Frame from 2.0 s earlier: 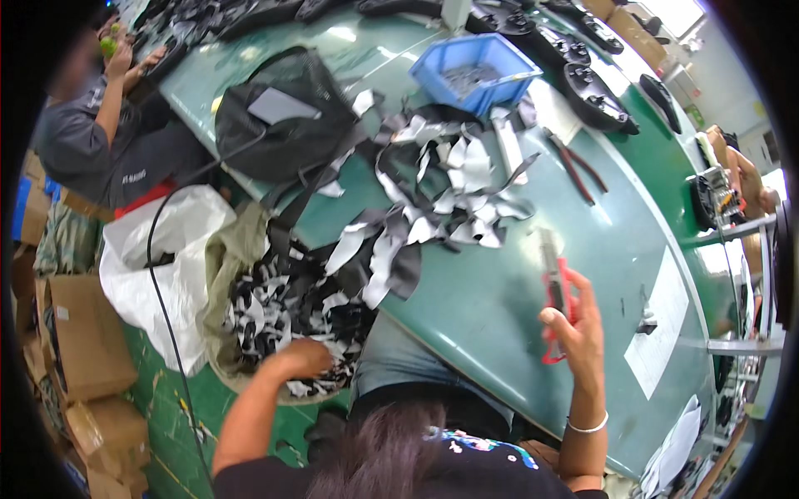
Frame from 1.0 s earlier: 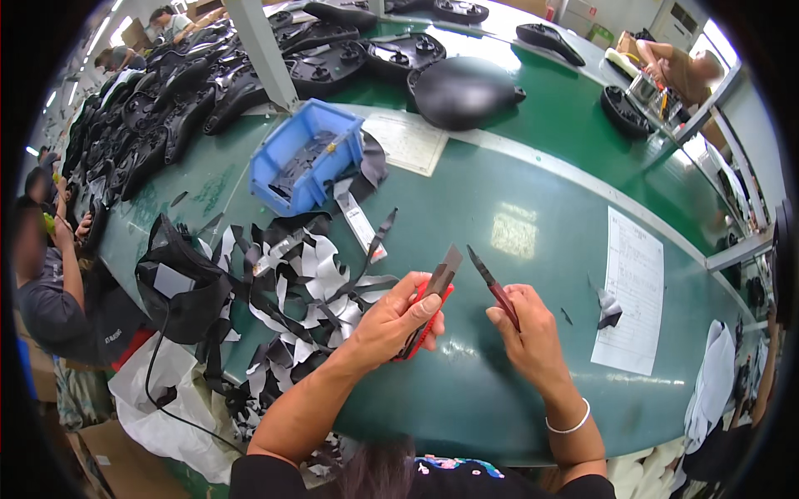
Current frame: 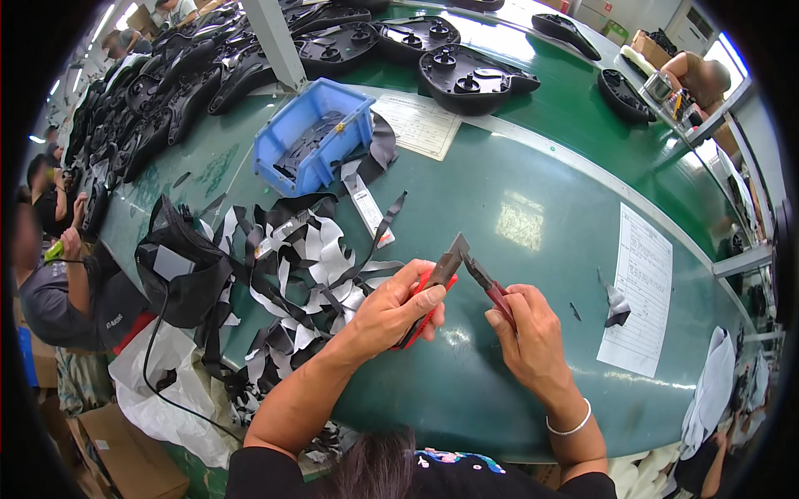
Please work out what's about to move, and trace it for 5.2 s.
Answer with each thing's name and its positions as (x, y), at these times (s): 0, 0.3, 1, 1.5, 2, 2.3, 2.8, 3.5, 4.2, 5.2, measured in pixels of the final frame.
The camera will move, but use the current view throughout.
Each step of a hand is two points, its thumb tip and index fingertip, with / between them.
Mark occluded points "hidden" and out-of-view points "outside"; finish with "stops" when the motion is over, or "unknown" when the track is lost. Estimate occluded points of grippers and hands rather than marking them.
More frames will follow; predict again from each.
red utility knife: (432, 292) (430, 293) (382, 272) (536, 221) (597, 100) (602, 113) (599, 341) (547, 388) (603, 344) (563, 375)
red-handled cutting pliers: (493, 291) (491, 295) (423, 132) (454, 167) stops
black bicycle saddle: (624, 96) (624, 96) (624, 96) (624, 96) (599, 70) (605, 76) (573, 316) (510, 378) stops
left hand: (444, 285)/(447, 282) (441, 284)/(447, 285) (387, 250)/(409, 262) (503, 211)/(520, 202) (530, 251)/(530, 260) (530, 250)/(527, 256) (526, 253)/(517, 249) (487, 295)/(480, 285) (463, 356)/(458, 319) (542, 279)/(532, 279)
right hand: (487, 314)/(503, 305) (482, 321)/(499, 317) (423, 158)/(435, 148) (544, 206)/(528, 210) (587, 88)/(599, 88) (592, 105)/(595, 107) (580, 355)/(587, 327) (540, 409)/(559, 380) (580, 361)/(597, 324) (563, 407)/(573, 370)

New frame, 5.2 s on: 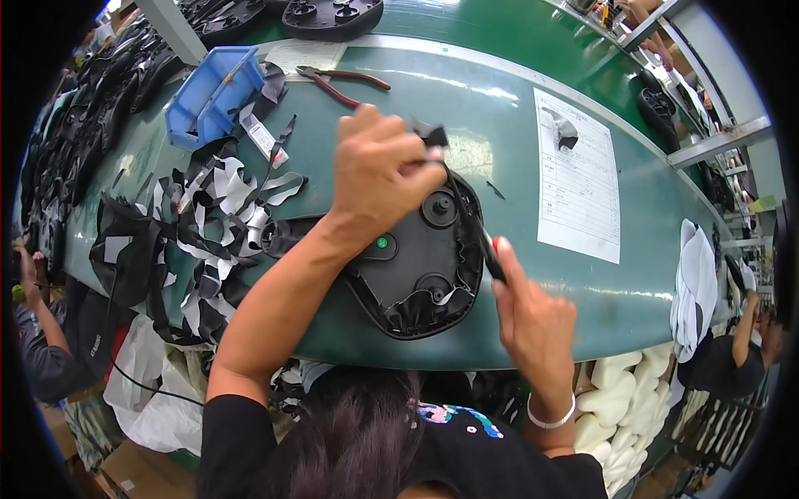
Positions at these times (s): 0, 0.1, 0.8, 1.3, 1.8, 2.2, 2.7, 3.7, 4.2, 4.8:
red utility knife: (492, 256) (485, 293) (509, 284) (490, 289) (520, 323) (634, 187) (625, 102) (525, 236) (537, 271) (521, 241)
black bicycle saddle: (406, 256) (406, 256) (424, 304) (434, 2) stops
black bicycle saddle: (658, 112) (658, 112) (658, 112) (658, 112) (658, 112) (658, 112) (658, 112) (408, 218) (376, 257) (387, 277)
black and grey trim strip: (433, 140) (411, 145) (382, 188) (397, 196) (370, 187) (351, 181) (331, 175) stops
left hand: (426, 149)/(413, 149) (401, 124)/(399, 132) (372, 188)/(382, 189) (315, 61)/(339, 98) (387, 231)/(367, 205) (461, 227)/(454, 236) (471, 128)/(465, 137) (440, 138)/(424, 138) (345, 200)/(338, 194) (447, 246)/(424, 242)
right hand: (504, 294)/(501, 247) (501, 321)/(496, 277) (531, 316)/(515, 270) (510, 320)/(499, 271) (508, 338)/(513, 312) (618, 181)/(621, 180) (617, 93)/(624, 97) (534, 251)/(508, 217) (500, 295)/(527, 249) (504, 272)/(518, 214)

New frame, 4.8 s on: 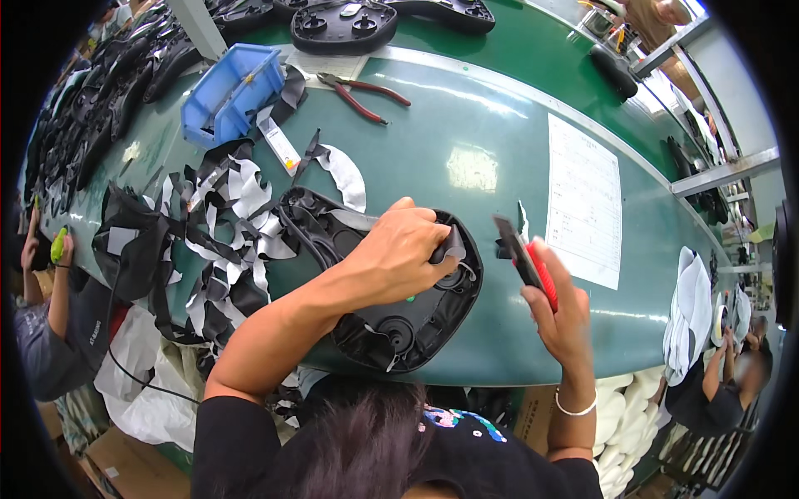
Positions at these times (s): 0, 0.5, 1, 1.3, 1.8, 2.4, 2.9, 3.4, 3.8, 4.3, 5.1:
red utility knife: (529, 264) (487, 287) (504, 237) (501, 252) (531, 292) (523, 377) (615, 170) (562, 42) (599, 79) (535, 279) (510, 344)
black bicycle saddle: (399, 299) (399, 299) (420, 258) outside stops
black bicycle saddle: (613, 71) (613, 71) (613, 71) (613, 71) (613, 71) (613, 71) (613, 71) (551, 17) (560, 36) (442, 226) (401, 275)
black and grey trim strip: (449, 245) (379, 178) (424, 187) (334, 235) (492, 248) (436, 182) (416, 182) stops
left hand: (457, 264)/(435, 259) (422, 184)/(410, 214) (386, 134)/(417, 157) (220, 168)/(287, 221) (510, 262)/(491, 264) (430, 176)/(410, 161) (491, 229)/(487, 221) (477, 162)/(468, 176) (474, 144)/(467, 163) (417, 159)/(421, 157) (369, 212)/(364, 198)
right hand: (510, 293)/(529, 239) (494, 321)/(501, 275) (523, 258)/(506, 220) (527, 268)/(494, 235) (540, 314)/(528, 270) (519, 379)/(526, 353) (601, 169)/(608, 165) (560, 27)/(565, 32) (579, 75)/(584, 67) (509, 302)/(533, 252) (497, 354)/(524, 311)

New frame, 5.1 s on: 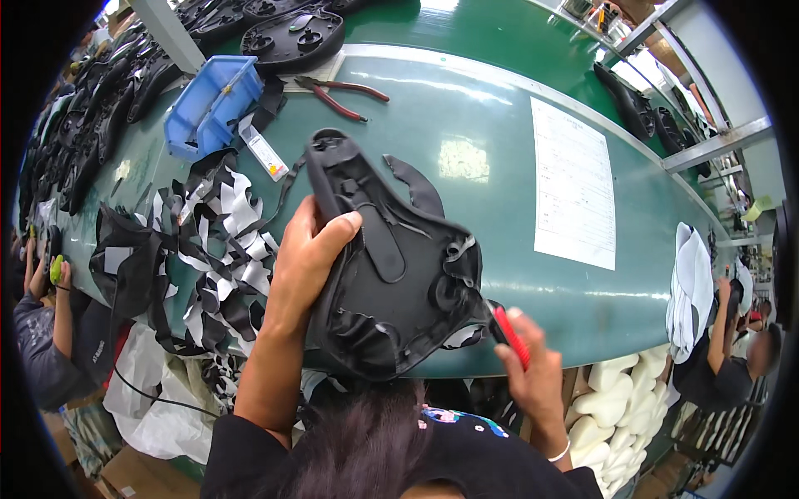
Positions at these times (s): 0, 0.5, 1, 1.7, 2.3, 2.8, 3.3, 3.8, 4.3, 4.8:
red utility knife: (507, 334) (519, 214) (520, 267) (519, 256) (481, 265) (463, 355) (614, 173) (603, 136) (555, 83) (519, 250)
black bicycle saddle: (390, 272) (413, 284) (413, 284) (429, 262) (384, 230) (397, 285) (404, 290) (358, 83) (380, 16) (380, 16)
black bicycle saddle: (629, 104) (629, 104) (629, 104) (629, 104) (629, 104) (629, 104) (629, 104) (629, 104) (538, 47) (392, 217)
black and grey trim strip: hidden hidden (458, 255) (428, 182) (337, 239) (379, 400) (315, 347) (330, 117) hidden hidden
left hand: (353, 212)/(349, 198) (351, 246)/(315, 207) (455, 267)/(433, 269) (431, 206)/(398, 199) (353, 252)/(342, 210) (421, 360)/(398, 314) (358, 322)/(361, 263) (376, 114)/(383, 109) (430, 144)/(437, 153) (378, 156)/(381, 168)
right hand: (495, 345)/(519, 301) (501, 225)/(503, 201) (518, 285)/(522, 237) (525, 279)/(529, 236) (481, 296)/(493, 247) (459, 377)/(473, 334) (586, 187)/(603, 167) (585, 133)/(589, 132) (545, 77)/(547, 77) (515, 270)/(525, 225)

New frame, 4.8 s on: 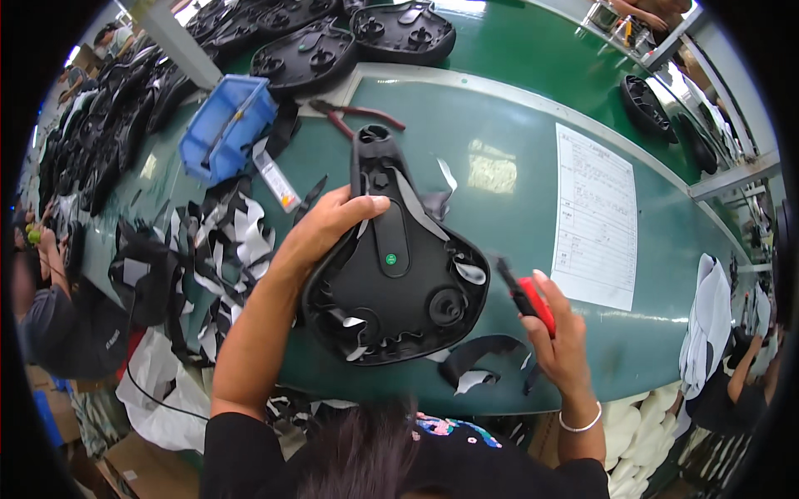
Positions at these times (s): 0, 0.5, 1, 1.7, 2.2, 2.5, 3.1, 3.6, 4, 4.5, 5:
red utility knife: (527, 299) (484, 328) (484, 255) (509, 307) (504, 334) (474, 331) (495, 283) (490, 296) (492, 317) (497, 390) (502, 362)
black bicycle saddle: (395, 268) (384, 300) (367, 339) (413, 355) (413, 355) (413, 355) (413, 355) (404, 272) (426, 360) stops
black and grey trim strip: hidden hidden hidden (459, 305) (472, 266) (432, 217) (429, 261) (421, 188) (337, 281) (407, 272) (381, 340)
left hand: (383, 200)/(389, 208) (387, 225)/(384, 225) (338, 276)/(325, 255) (459, 314)/(445, 312) (457, 276)/(446, 282) (433, 178)/(423, 197) (455, 281)/(420, 272) (404, 179)/(394, 201) (294, 210)/(314, 278) (375, 227)/(344, 273) (285, 246)/(324, 290)
right hand: (521, 319)/(534, 276) (487, 363)/(492, 322) (477, 289)/(499, 232) (524, 329)/(516, 288) (507, 360)/(512, 317) (481, 355)/(487, 309) (513, 304)/(500, 265) (513, 322)/(502, 282) (522, 342)/(490, 304) (504, 415)/(512, 376) (518, 397)/(521, 356)

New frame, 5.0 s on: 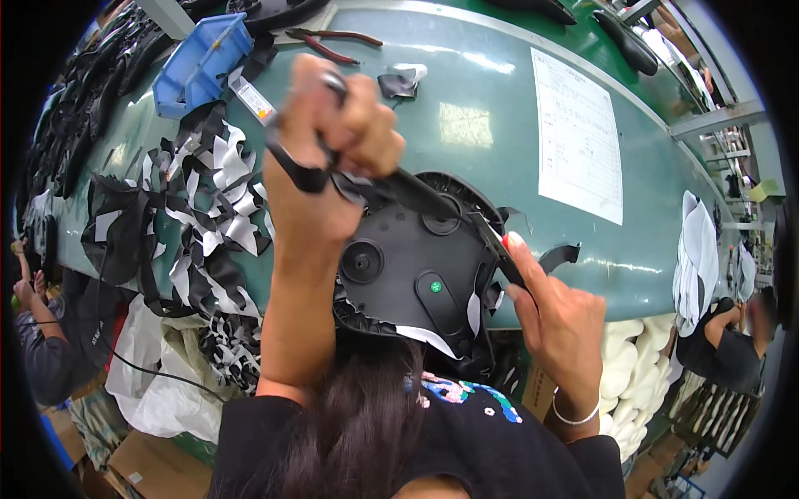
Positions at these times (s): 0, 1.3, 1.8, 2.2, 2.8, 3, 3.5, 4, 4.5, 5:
red utility knife: (501, 253) (520, 10) (516, 28) (523, 165) (483, 267) (525, 198) (487, 165) (479, 240) (486, 216) (509, 236)
black bicycle saddle: (537, 7) (537, 7) outside (403, 146) (379, 188) (370, 210) (370, 247) stops
black and grey trim strip: hidden hidden hidden hidden hidden hidden (444, 168) (346, 127) (392, 106) (252, 148)
left hand: (267, 79)/(303, 133) (450, 91)/(445, 86) (387, 38)/(412, 47) (389, 93)/(390, 102) (348, 127)/(348, 122) (326, 155)/(324, 142) (436, 188)/(415, 171) (326, 66)/(336, 100) (359, 67)/(369, 73) (181, 96)/(230, 160)
right hand: (524, 296)/(522, 243) (501, 10)/(507, 9) (495, 33)/(497, 33) (510, 190)/(521, 150) (480, 288)/(494, 240) (494, 229)/(517, 184) (476, 205)/(492, 146) (489, 274)/(494, 225) (503, 244)/(496, 198) (534, 260)/(516, 215)

